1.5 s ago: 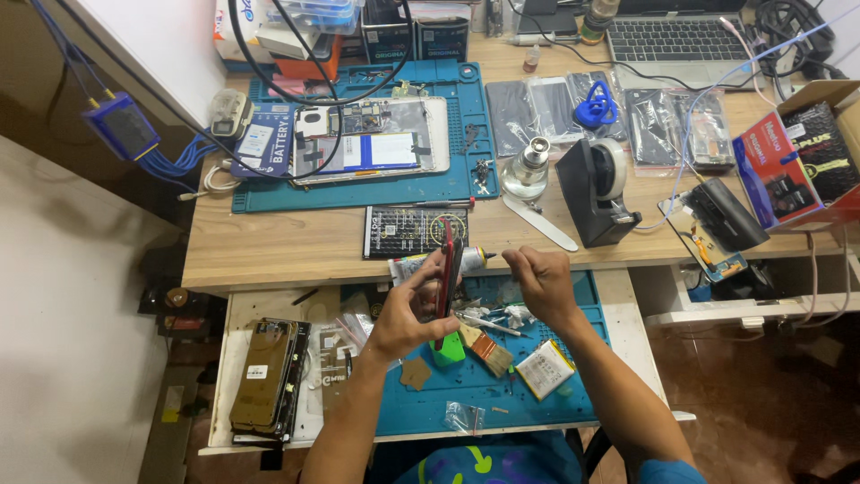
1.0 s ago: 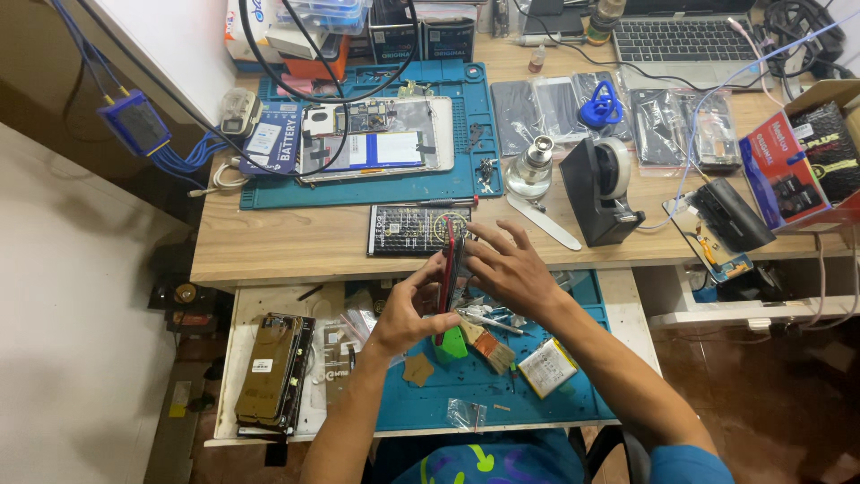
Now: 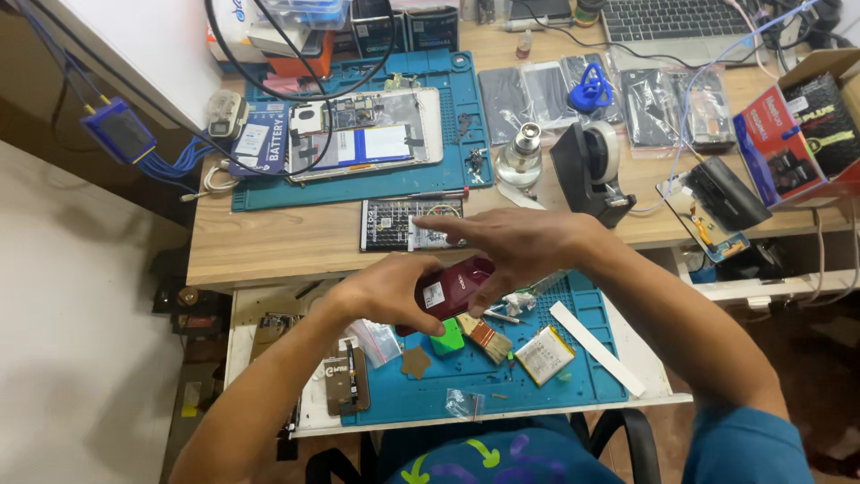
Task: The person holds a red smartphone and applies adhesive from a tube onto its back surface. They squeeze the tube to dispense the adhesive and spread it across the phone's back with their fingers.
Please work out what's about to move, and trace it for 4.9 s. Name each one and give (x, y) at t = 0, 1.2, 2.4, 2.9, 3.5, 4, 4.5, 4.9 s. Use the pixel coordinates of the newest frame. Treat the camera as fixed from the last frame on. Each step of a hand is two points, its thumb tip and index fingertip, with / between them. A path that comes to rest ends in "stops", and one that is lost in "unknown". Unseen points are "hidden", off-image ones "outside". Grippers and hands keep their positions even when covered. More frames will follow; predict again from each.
red smartphone: (449, 290) (473, 267) (455, 263) (461, 266) (462, 266) (437, 251) (372, 244) (357, 255)
left hand: (446, 339)/(444, 282) (400, 253)/(480, 227) (389, 249)/(468, 221) (383, 258)/(463, 219) (391, 256)/(463, 217) (371, 249)/(435, 207) (301, 253)/(359, 204) (286, 269)/(340, 215)
right hand: (479, 311)/(422, 214) (508, 305)/(452, 196) (495, 297)/(442, 192) (499, 307)/(450, 193) (495, 307)/(439, 190) (470, 285)/(420, 173) (479, 219)/(468, 194) (467, 264)/(447, 212)

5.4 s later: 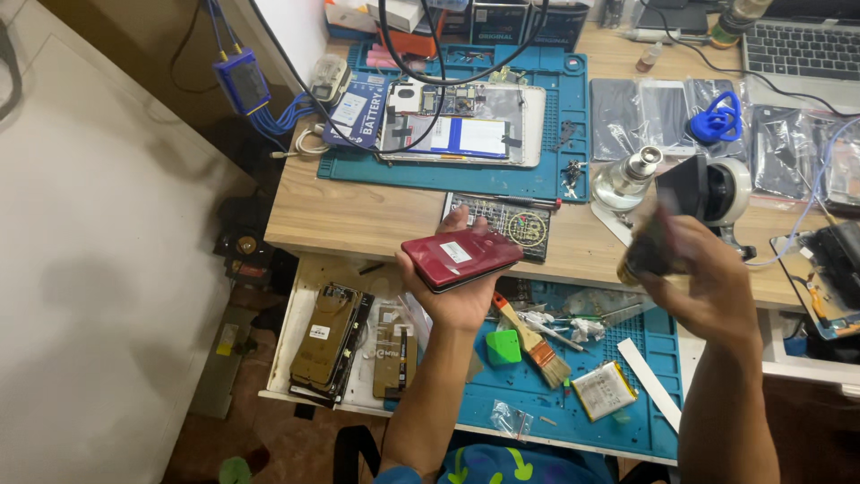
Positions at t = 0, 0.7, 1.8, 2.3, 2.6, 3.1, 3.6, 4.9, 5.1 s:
red smartphone: (461, 257) (487, 267) (485, 270) (486, 272) (486, 272) (487, 272) stops
yellow adhesive tube: (648, 249) (598, 316) (583, 315) (583, 315) (580, 315) (579, 312) (581, 307) (591, 302) (592, 302)
left hand: (398, 254)/(460, 213) (431, 273)/(475, 221) (426, 285)/(474, 231) (426, 284)/(473, 234) (427, 283)/(473, 234) (426, 280)/(474, 236) (428, 280)/(478, 240) (433, 279)/(487, 242) (433, 278)/(486, 242)
right hand: (643, 281)/(658, 217) (700, 318)/(588, 294) (620, 320)/(587, 297) (597, 319)/(590, 300) (597, 315)/(588, 306) (592, 309)/(587, 301) (595, 302)/(588, 297) (599, 297)/(593, 293) (601, 299)/(594, 296)

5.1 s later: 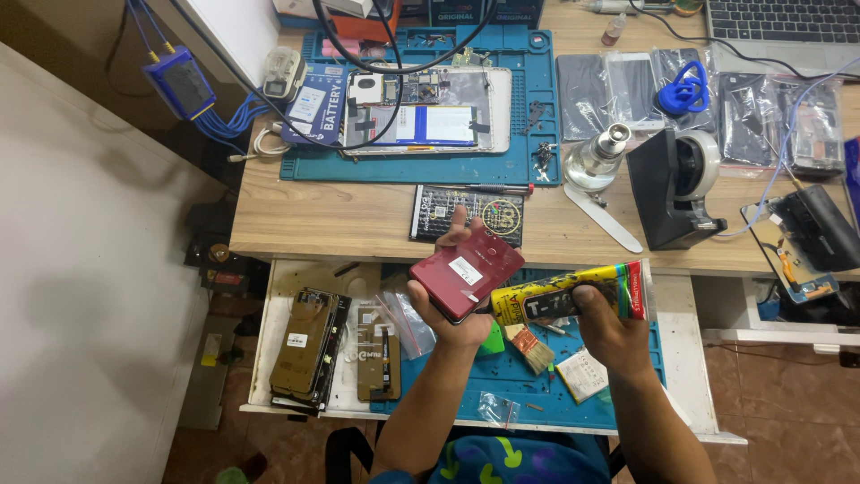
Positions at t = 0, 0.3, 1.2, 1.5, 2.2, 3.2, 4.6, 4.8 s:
yellow adhesive tube: (567, 296) (569, 294) (575, 290) (579, 288) (587, 284) (593, 277) (601, 272) (603, 271)
right hand: (577, 289)/(570, 287) (578, 286)/(570, 284) (587, 283)/(579, 278) (589, 283)/(581, 276) (595, 275)/(587, 273) (602, 266)/(596, 274) (609, 262)/(604, 264) (610, 262)/(606, 266)

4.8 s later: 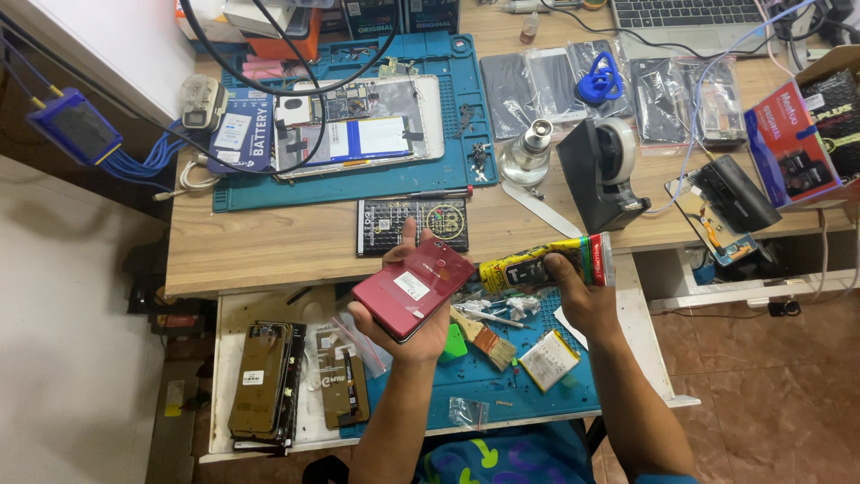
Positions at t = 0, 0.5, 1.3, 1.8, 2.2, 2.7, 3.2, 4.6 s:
red smartphone: (413, 288) (410, 288) (395, 288) (369, 298) (392, 298) (435, 295) (451, 288) (410, 264)
yellow adhesive tube: (543, 265) (544, 263) (565, 249) (508, 227) (496, 230) (504, 228) stops
left hand: (345, 309)/(403, 255) (341, 310)/(400, 255) (323, 311)/(380, 255) (292, 319)/(355, 255) (315, 300)/(387, 252) (367, 270)/(448, 251) (361, 254)/(460, 231) (401, 288)/(411, 225)
right hand: (549, 255)/(546, 258) (547, 252)/(547, 259) (575, 237)/(566, 243) (492, 226)/(502, 220) (495, 222)/(530, 181) (470, 344)/(443, 230) (477, 331)/(449, 223) (500, 229)/(519, 181)

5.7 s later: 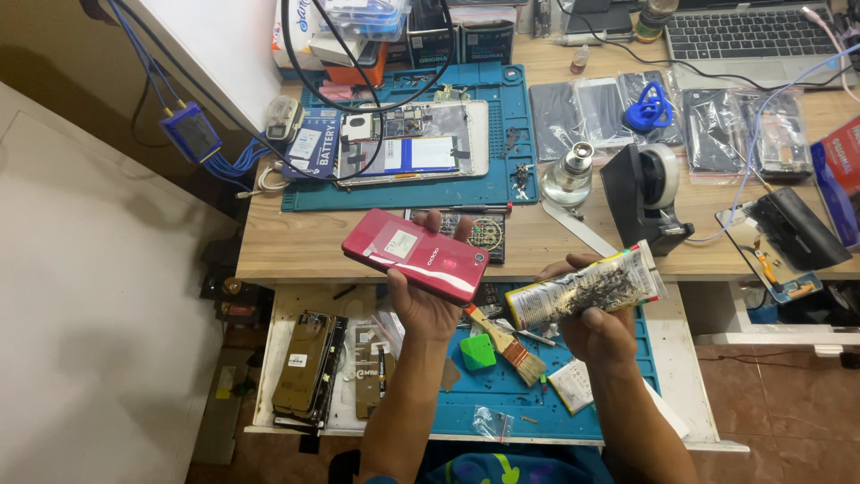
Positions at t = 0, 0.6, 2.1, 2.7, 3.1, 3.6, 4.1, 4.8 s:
yellow adhesive tube: (585, 289) (565, 293) (559, 284) (560, 281) (561, 279) (571, 278) (579, 276) (571, 276)
right hand: (594, 318)/(572, 256) (563, 311)/(549, 273) (551, 298)/(541, 274) (550, 294)/(539, 273) (551, 290)/(540, 270) (562, 294)/(558, 261) (577, 294)/(576, 267) (568, 289)/(571, 265)

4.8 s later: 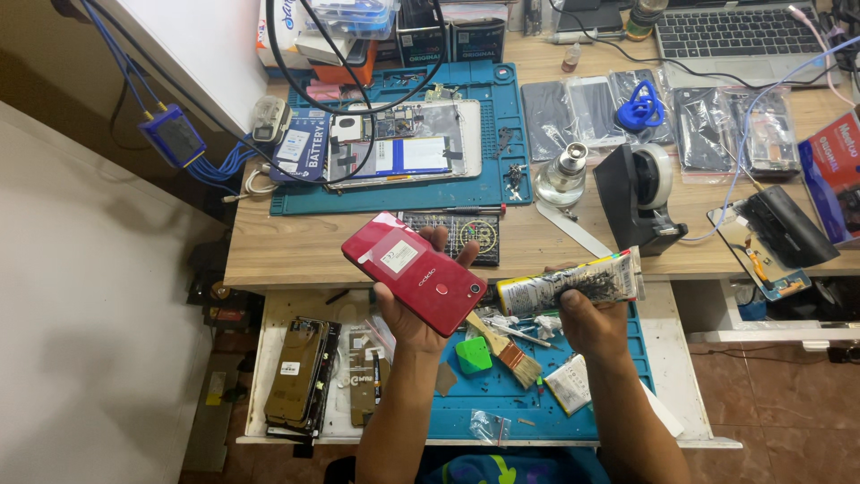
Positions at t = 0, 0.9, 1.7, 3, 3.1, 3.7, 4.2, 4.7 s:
red smartphone: (414, 273) (415, 273) (415, 274) (456, 310) (472, 329) (494, 371) (503, 299) (506, 290)
yellow adhesive tube: (570, 284) (575, 283) (580, 282) (477, 262) stops
left hand: (378, 292)/(421, 230) (377, 291)/(423, 232) (378, 291)/(422, 231) (443, 307)/(480, 287) (464, 323)/(498, 309) (500, 361)/(529, 341) (399, 288)/(489, 236) (440, 286)/(507, 232)
right hand: (565, 294)/(568, 271) (569, 290)/(573, 267) (572, 286)/(577, 264) (513, 256)/(482, 241) (510, 286)/(470, 323) (501, 379)/(496, 410) (543, 318)/(498, 248) (544, 324)/(491, 232)

